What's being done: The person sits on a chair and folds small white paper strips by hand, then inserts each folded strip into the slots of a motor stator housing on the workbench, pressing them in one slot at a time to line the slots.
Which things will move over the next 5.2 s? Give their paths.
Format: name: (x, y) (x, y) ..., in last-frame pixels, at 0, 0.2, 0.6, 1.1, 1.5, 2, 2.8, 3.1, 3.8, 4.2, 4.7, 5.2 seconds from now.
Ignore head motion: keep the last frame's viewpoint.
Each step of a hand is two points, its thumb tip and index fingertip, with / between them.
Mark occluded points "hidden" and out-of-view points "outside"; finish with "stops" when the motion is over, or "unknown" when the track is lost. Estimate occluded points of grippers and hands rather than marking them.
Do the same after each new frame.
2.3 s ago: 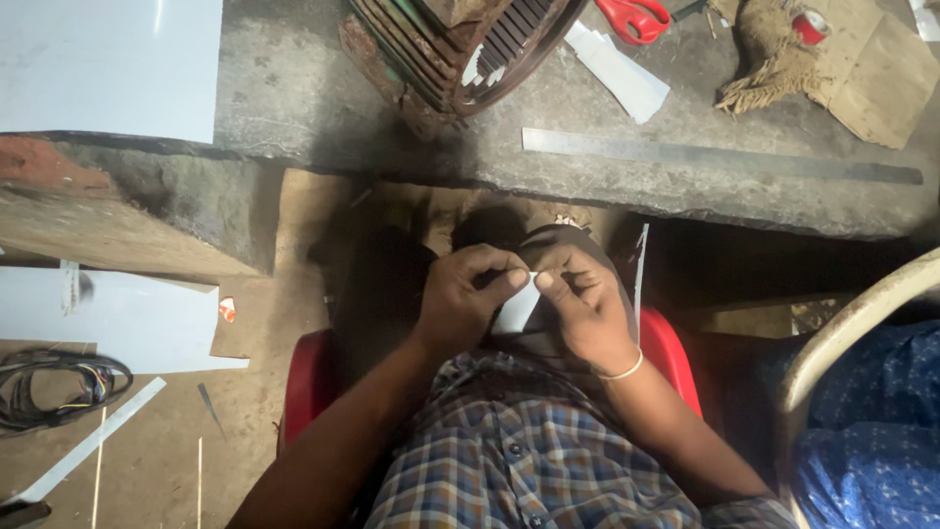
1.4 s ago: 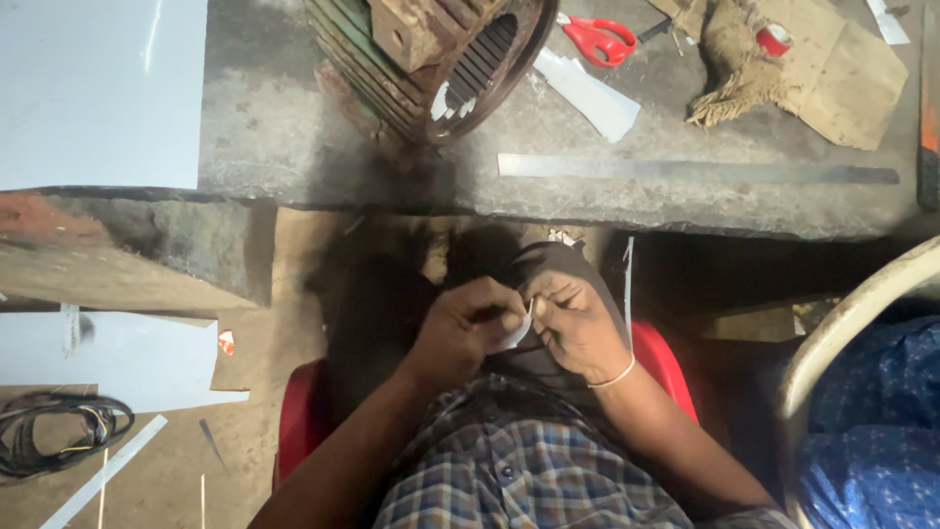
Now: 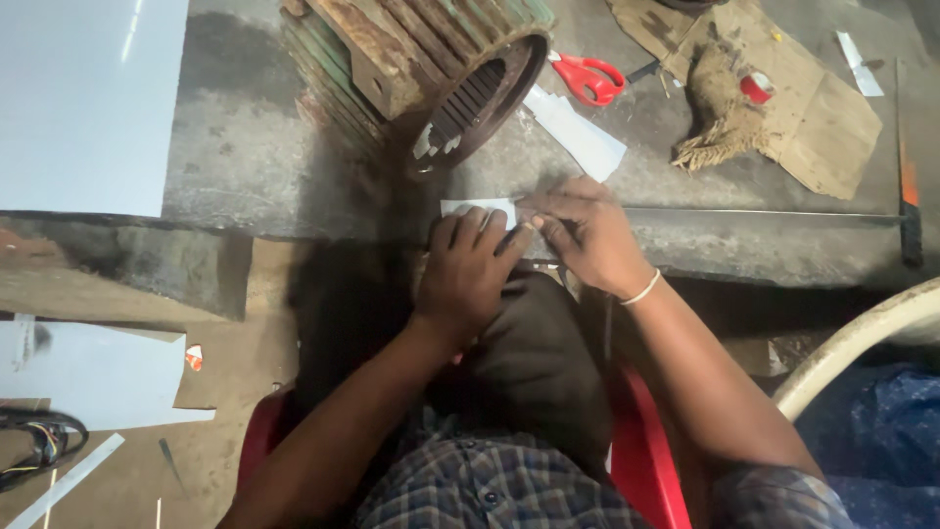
white paper strip: (479, 215) (483, 212) (484, 212) (484, 212) (497, 213) (490, 217) (479, 214) (482, 217) (471, 288) (464, 330) (466, 310) (506, 146)
long steel ruler: (708, 215) (698, 206) (697, 194) (733, 208) (729, 205) (692, 205) (688, 194) (693, 200) (706, 208) stops
left hand: (520, 274)/(524, 225) (528, 273)/(522, 223) (523, 273)/(519, 227) (512, 262)/(505, 231) (477, 252)/(494, 231) (533, 284)/(528, 225) (502, 266)/(512, 227) (491, 259)/(515, 227) (472, 308)/(475, 280) (451, 327)/(444, 303) (446, 316)/(445, 279) outside
right hand: (536, 224)/(525, 201) (534, 209)/(519, 182) (528, 200)/(520, 177) (542, 232)/(541, 222) (545, 208)/(553, 200) (547, 211)/(542, 193) (520, 198)/(508, 172) (515, 199)/(504, 175) (517, 255)/(509, 227) (481, 333)/(472, 317) (455, 333)/(461, 289) (487, 146)/(501, 144)

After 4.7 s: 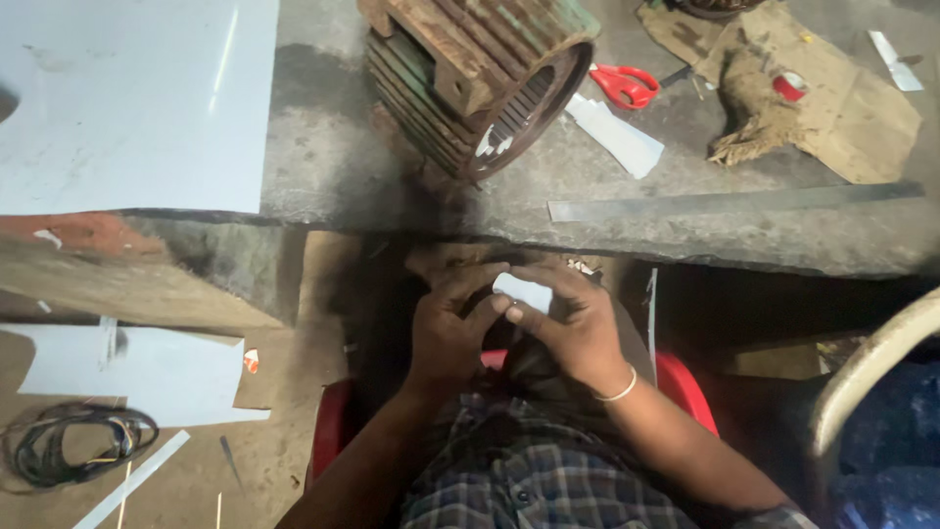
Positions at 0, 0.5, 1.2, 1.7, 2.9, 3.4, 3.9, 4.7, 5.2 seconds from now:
white paper strip: (521, 292) (549, 149) (525, 145) (515, 141) stops
left hand: (504, 297)/(501, 265) outside (536, 350)/(535, 335) (447, 311)/(456, 292) (446, 317)/(442, 311) (451, 323)/(451, 314) (444, 340)/(446, 336) (449, 339)/(453, 333) (452, 339)/(454, 336)
right hand: (511, 314)/(517, 273) (533, 147)/(547, 145) (518, 143)/(527, 136) (512, 148)/(525, 134) (524, 152)/(530, 135) (525, 150)/(544, 140) (524, 148)/(540, 146) (521, 154)/(540, 147) (517, 147)/(540, 144)

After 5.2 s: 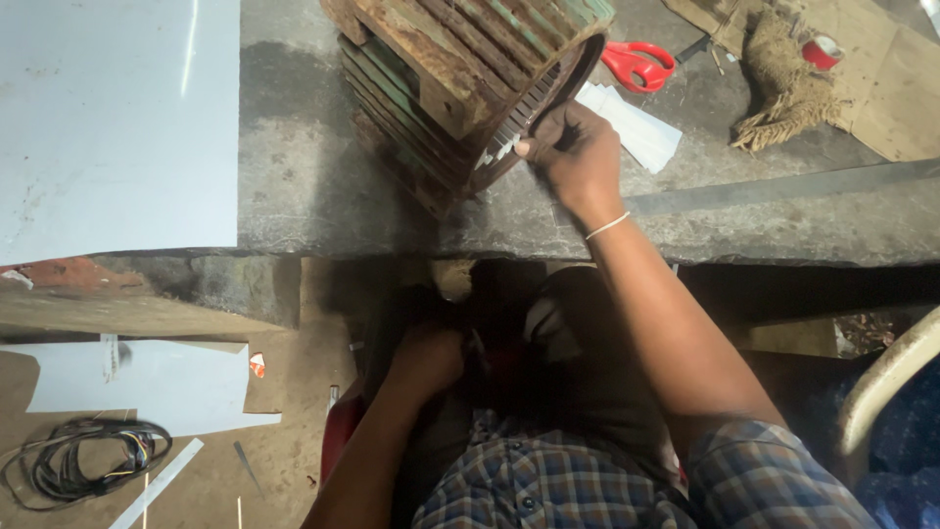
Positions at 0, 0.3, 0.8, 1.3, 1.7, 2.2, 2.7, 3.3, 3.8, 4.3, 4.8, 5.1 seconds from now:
white paper strip: hidden hidden (626, 97) (528, 365) (549, 378) (587, 389) (575, 394) (570, 384) (562, 381) (551, 375) stops
left hand: (458, 348)/(461, 343) (459, 349)/(458, 347) (454, 340)/(457, 328) (521, 349)/(518, 324) (529, 345)/(533, 326) (583, 352)/(578, 335) (575, 360)/(574, 350) (572, 357)/(568, 346) (566, 359)/(565, 353) stops
right hand: (519, 146)/(545, 142) (534, 145)/(550, 140) (626, 113)/(647, 89) (543, 363)/(531, 322) (548, 343)/(550, 327) (591, 343)/(589, 332) (585, 350)/(581, 336) (588, 345)/(586, 341) (586, 360)/(580, 362) (579, 341)/(568, 348) (577, 351)/(577, 355) (584, 344)/(581, 348)

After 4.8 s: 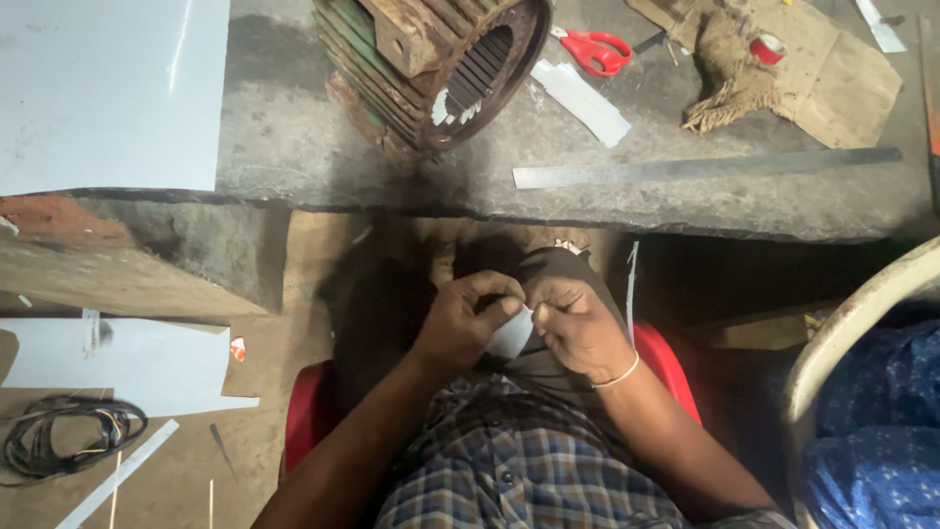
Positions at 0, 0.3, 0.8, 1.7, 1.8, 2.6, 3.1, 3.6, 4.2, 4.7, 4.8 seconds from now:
white paper strip: (513, 332) (514, 326) (567, 268) (523, 333) (523, 335) (514, 319) (509, 323) (521, 324) (462, 184) (472, 181) (473, 179)
left hand: (517, 305)/(521, 303) (516, 306)/(520, 303) (497, 281)/(499, 270) (519, 299)/(518, 291) (519, 299)/(519, 294) (518, 300)/(517, 290) (518, 303)/(516, 299) (524, 312)/(523, 306) (498, 222)/(499, 215) (509, 228)/(518, 186) (506, 227)/(517, 189)
right hand: (534, 306)/(534, 310) (540, 300)/(538, 305) (583, 253)/(600, 228) (535, 299)/(531, 288) (535, 300)/(529, 291) (532, 294)/(536, 290) (538, 293)/(533, 296) (543, 308)/(541, 308) (536, 187)/(535, 155) (532, 189)/(514, 164) (534, 189)/(515, 165)

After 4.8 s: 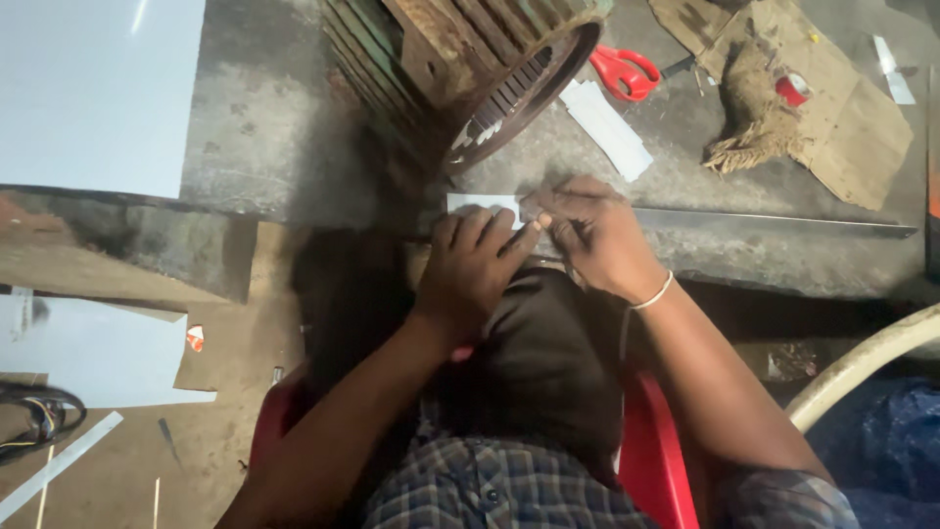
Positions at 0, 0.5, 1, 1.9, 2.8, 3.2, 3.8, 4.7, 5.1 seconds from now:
white paper strip: (483, 207) (493, 208) (491, 200) (495, 207) (490, 210) (490, 232) (485, 296) (540, 138) (527, 127)
left hand: (515, 264)/(532, 224) (522, 268)/(531, 225) (507, 252)/(510, 211) (530, 268)/(533, 221) (506, 256)/(509, 213) (491, 258)/(492, 243) (486, 331)/(476, 295) (448, 289)/(447, 259) (460, 300)/(464, 277)
right hand: (548, 224)/(532, 196) (540, 193)/(537, 167) (548, 239)/(539, 216) (548, 216)/(542, 199) (536, 204)/(527, 182) (542, 233)/(531, 201) (500, 341)/(494, 316) (526, 149)/(540, 131) (514, 130)/(526, 124)

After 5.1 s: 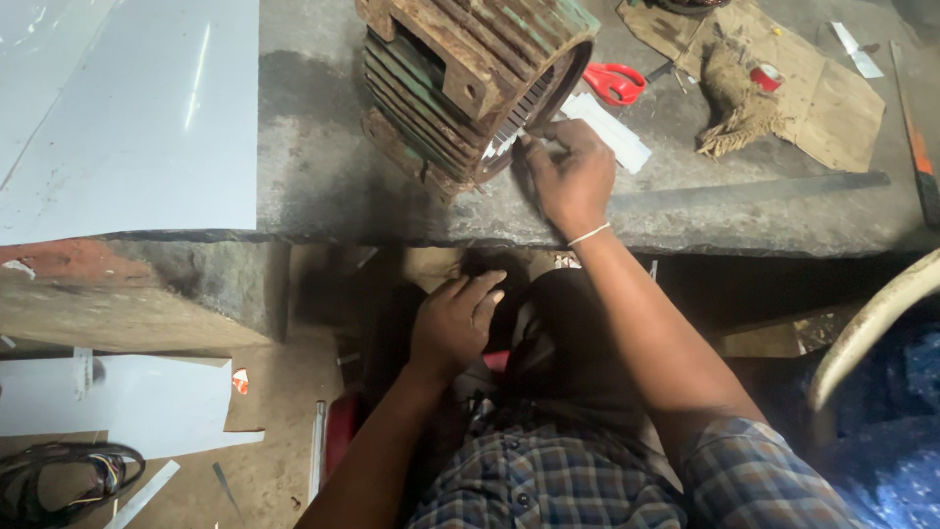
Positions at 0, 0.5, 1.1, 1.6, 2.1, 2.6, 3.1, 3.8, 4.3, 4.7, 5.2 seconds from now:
white paper strip: (535, 140) (518, 133) (516, 139) (522, 135) (513, 127) stops
narrow white paper strip: hidden hidden hidden hidden hidden (608, 121) (631, 100) (548, 373) stops
left hand: (499, 295)/(500, 273) (495, 297)/(502, 284) (493, 298)/(497, 284) (496, 301)/(498, 290) (492, 300)/(495, 289) (492, 307)/(492, 296) (495, 307)/(496, 290) (544, 335)/(543, 323) stops
right hand: (527, 140)/(537, 134) (524, 142)/(531, 124) (517, 156)/(533, 147) (538, 141)/(542, 111) (592, 105)/(598, 89) (592, 121)/(616, 95) (627, 100)/(635, 89) (556, 338)/(557, 328) (555, 335)/(555, 329) (557, 335)/(560, 329) (556, 335)/(554, 322)

